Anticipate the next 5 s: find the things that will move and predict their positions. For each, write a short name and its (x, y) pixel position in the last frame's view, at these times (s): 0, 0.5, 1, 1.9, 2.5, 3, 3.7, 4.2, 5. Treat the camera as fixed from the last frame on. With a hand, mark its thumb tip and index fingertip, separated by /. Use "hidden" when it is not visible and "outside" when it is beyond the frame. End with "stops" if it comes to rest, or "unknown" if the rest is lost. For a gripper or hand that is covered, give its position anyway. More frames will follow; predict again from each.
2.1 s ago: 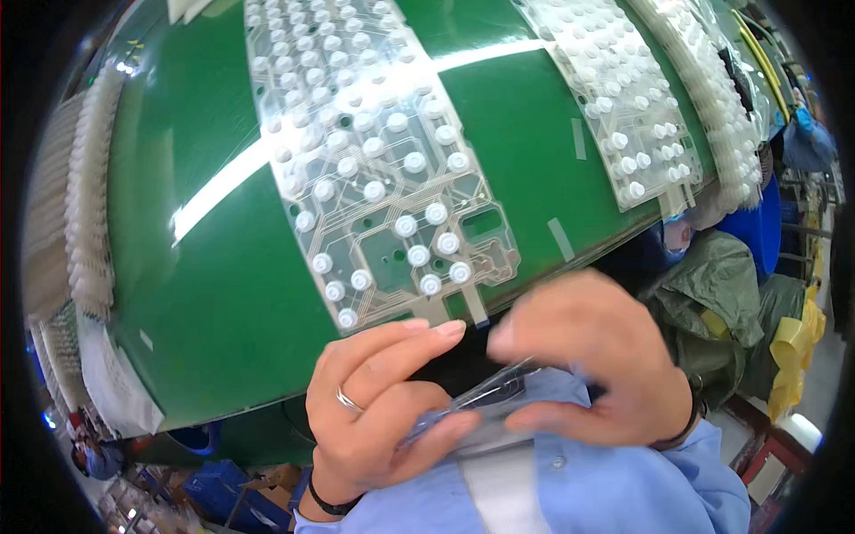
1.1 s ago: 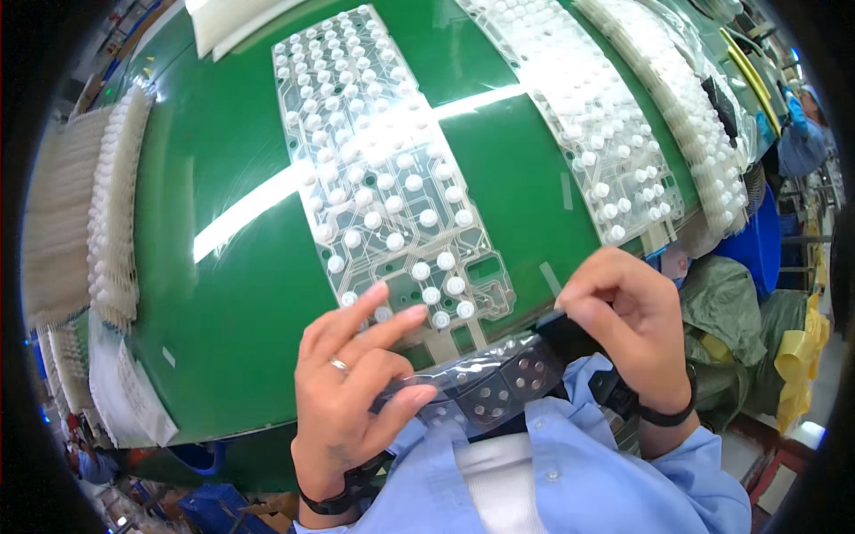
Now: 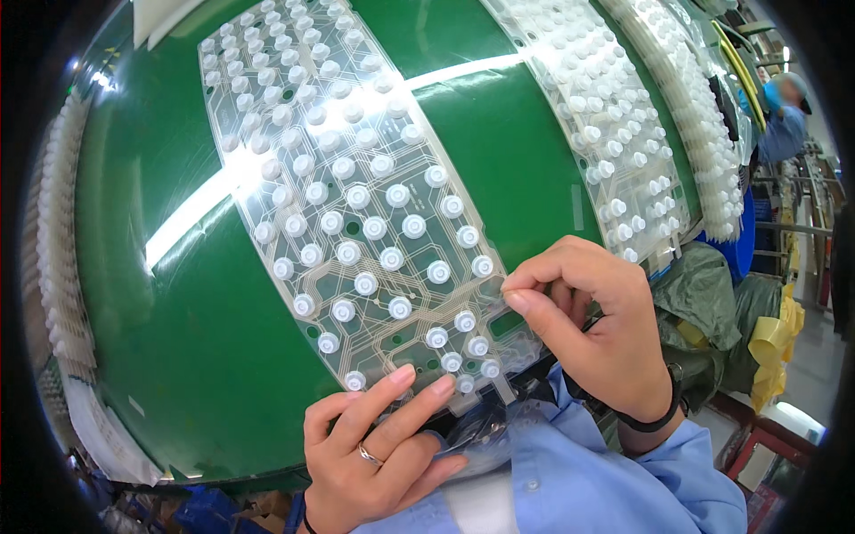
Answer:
clear strip of small metal domes: (478, 427) (477, 430) (477, 429) (491, 465) (536, 436) (560, 429) (600, 406) (498, 418) (442, 356)
keyboard membrane with white domes: (341, 187) (341, 187) (341, 187) (447, 192) (548, 133) (506, 158) (533, 178) (705, 90) hidden
thin stack of keyboard membranes: (597, 107) (597, 107) (597, 107) (597, 107) (523, 144) (474, 171) (530, 191) (684, 97) hidden
left hand: (467, 459)/(410, 458) (466, 461)/(407, 459) (469, 459)/(409, 462) (446, 498)/(412, 486) (492, 465)/(460, 466) (516, 452)/(487, 451) (580, 403)/(562, 391) (445, 437)/(422, 430) (145, 379)/(98, 335)
right hand: (520, 297)/(520, 290) (520, 296)/(520, 290) (518, 298)/(521, 293) (639, 305)/(643, 234) (647, 267)/(657, 200) (653, 277)/(642, 224) (629, 306)/(630, 269) (734, 205)/(731, 186) (486, 343)/(477, 314)

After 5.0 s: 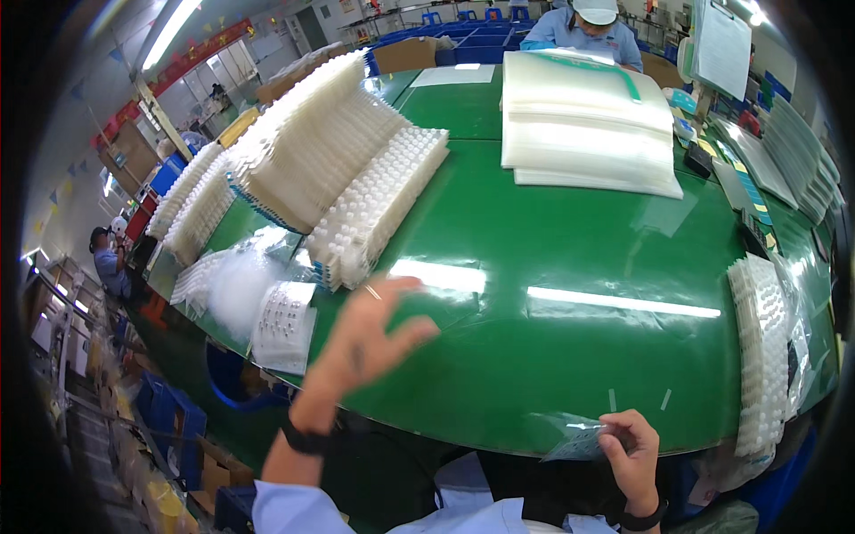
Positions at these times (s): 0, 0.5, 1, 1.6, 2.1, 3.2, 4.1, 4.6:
clear strip of small metal domes: (574, 437) (573, 427) (556, 454) (459, 494) (511, 499) (540, 480) (549, 500) (524, 465)
keyboard membrane with white domes: hidden hidden (524, 298) (540, 325) (564, 313) (662, 357) (659, 355) (659, 347)
keyboard membrane with white domes: hidden hidden (512, 297) (536, 321) (548, 317) (584, 327) stops
keyboard membrane with white domes: hidden hidden (512, 301) (526, 322) stops
left hand: (427, 334)/(417, 288) (341, 229)/(341, 220) (525, 404)/(509, 395) (419, 487)/(425, 475) (474, 471)/(472, 464) (519, 456)/(513, 453) (512, 482)/(507, 473) (506, 432)/(501, 428)
right hand: (598, 440)/(603, 422) (595, 435)/(602, 418) (583, 458)/(588, 439) (476, 416)/(504, 366) (614, 373)/(600, 361) (616, 455)/(612, 427) (594, 447)/(601, 417) (600, 429)/(616, 395)

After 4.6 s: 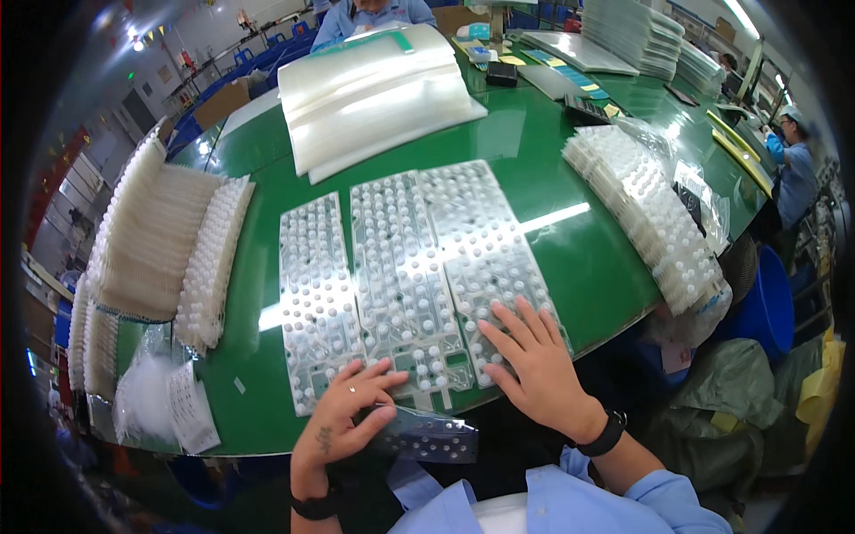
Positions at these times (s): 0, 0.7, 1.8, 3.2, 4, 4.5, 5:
clear strip of small metal domes: (430, 435) (457, 441) (457, 443) (472, 429) (513, 439) (515, 435) (490, 444)
left hand: (390, 412)/(387, 411) (409, 433)/(408, 428) unknown
right hand: (491, 366)/(486, 326) (488, 447)/(473, 395) (496, 435)/(486, 410) (526, 417)/(519, 393) (543, 429)/(538, 424) (547, 433)/(540, 426) (537, 438)/(531, 426)

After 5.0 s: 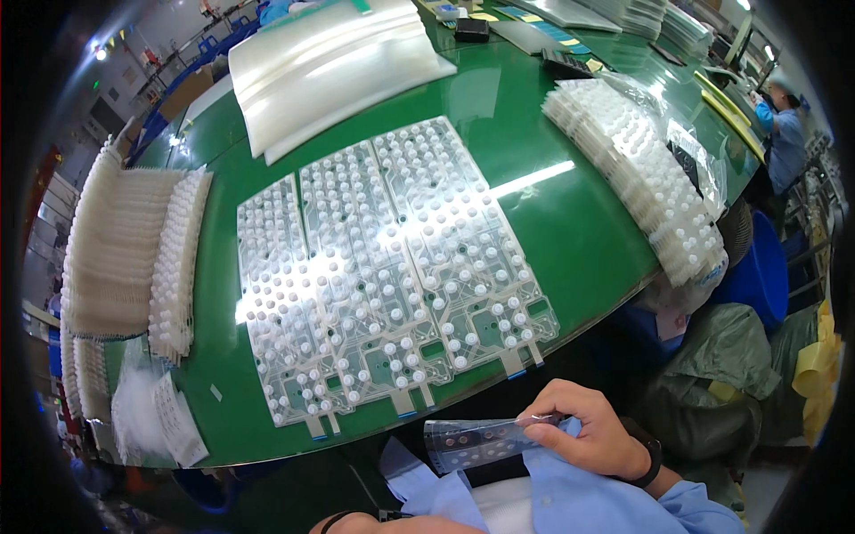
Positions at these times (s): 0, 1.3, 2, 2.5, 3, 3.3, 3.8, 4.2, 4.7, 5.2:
clear strip of small metal domes: (481, 442) (527, 426) (531, 409) (533, 415) (534, 412) (534, 407) (534, 399) (527, 416) (536, 404) (558, 394)
right hand: (531, 434)/(524, 420) (563, 415)/(559, 391) (569, 305)/(567, 301) (555, 301)/(554, 296) (554, 300)/(554, 295) (554, 302)/(553, 295) (566, 365)/(567, 326) (560, 410)/(558, 382) (605, 363)/(602, 353) (569, 322)/(563, 316)

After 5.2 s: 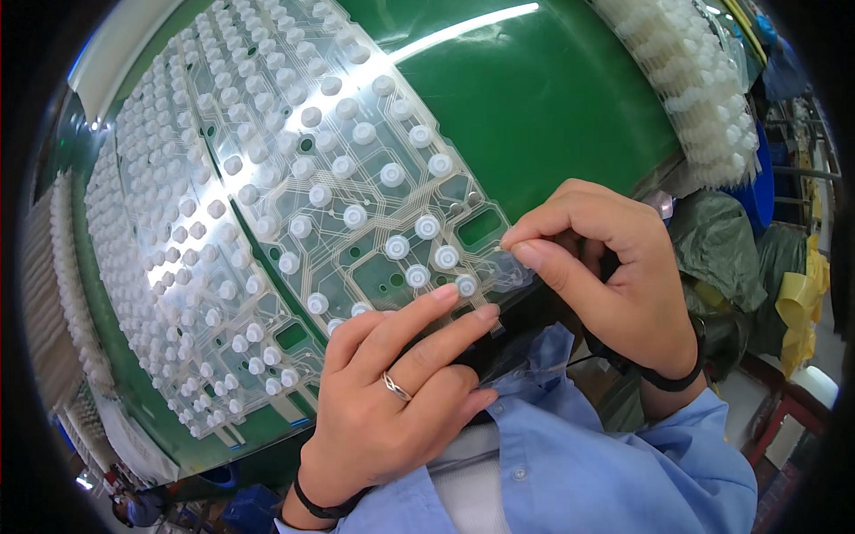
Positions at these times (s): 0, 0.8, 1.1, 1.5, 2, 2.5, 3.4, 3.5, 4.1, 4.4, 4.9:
clear strip of small metal domes: (514, 367) (512, 357) (512, 357) (513, 357) (513, 358) (514, 361) (380, 418) (388, 415) (406, 451) (402, 412) (421, 419)
keyboard membrane with white domes: (334, 140) (334, 140) (334, 140) (334, 140) (334, 140) (334, 140) (336, 135) (351, 126) (419, 85) stops
keyboard membrane with white domes: (190, 227) (190, 227) (190, 227) (190, 227) (190, 227) (190, 227) (205, 235) (210, 231) (265, 221) stops
left hand: (484, 394)/(450, 391) (482, 394)/(446, 393) (481, 395)/(445, 394) (482, 394)/(446, 393) (481, 396)/(447, 393) (477, 388)/(447, 384) (341, 435)/(315, 438) (341, 432)/(317, 436) (387, 456)/(358, 461) (375, 426)/(341, 427) (390, 444)/(354, 442)
right hand: (530, 252)/(518, 242) (524, 246)/(512, 236) (526, 250)/(515, 240) (522, 250)/(510, 239) (524, 251)/(511, 240) (529, 260)/(508, 240) (476, 319)/(450, 221) (485, 307)/(461, 207) (420, 450)/(405, 443) (411, 405)/(400, 392) (380, 297)/(376, 295)

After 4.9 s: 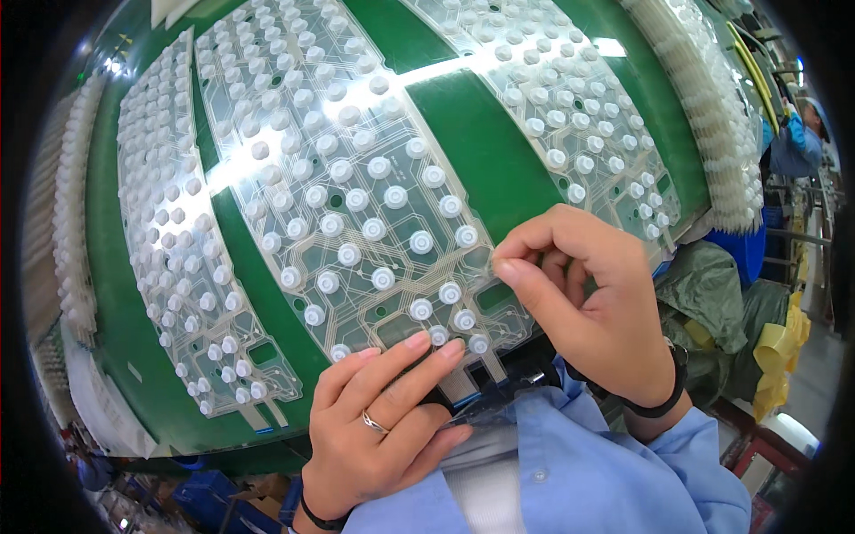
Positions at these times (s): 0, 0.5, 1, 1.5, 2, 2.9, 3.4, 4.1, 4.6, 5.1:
clear strip of small metal domes: (501, 400) (503, 401) (504, 400) (485, 420) (492, 435) (516, 396) (517, 399) (515, 403) (503, 449) (328, 438)
keyboard membrane with white domes: (334, 174) (334, 174) (334, 174) (334, 174) (334, 174) (334, 174) (334, 174) (334, 174) (386, 213) (569, 81)
left hand: (462, 428)/(423, 426) (463, 431)/(425, 427) (464, 432)/(425, 430) (467, 434)/(419, 426) (457, 427)/(415, 431) (485, 426)/(449, 422) (489, 424)/(447, 422) (489, 425)/(446, 422) (479, 473)/(446, 461) (294, 467)/(270, 447)
right hand: (513, 268)/(511, 265) (514, 264)/(512, 262) (512, 267)/(509, 260) (520, 360)/(524, 292) (534, 448)/(531, 443) (531, 307)/(526, 300) (530, 306)/(527, 300) (528, 315)/(521, 290) (524, 370)/(519, 355) (691, 209)/(680, 153)

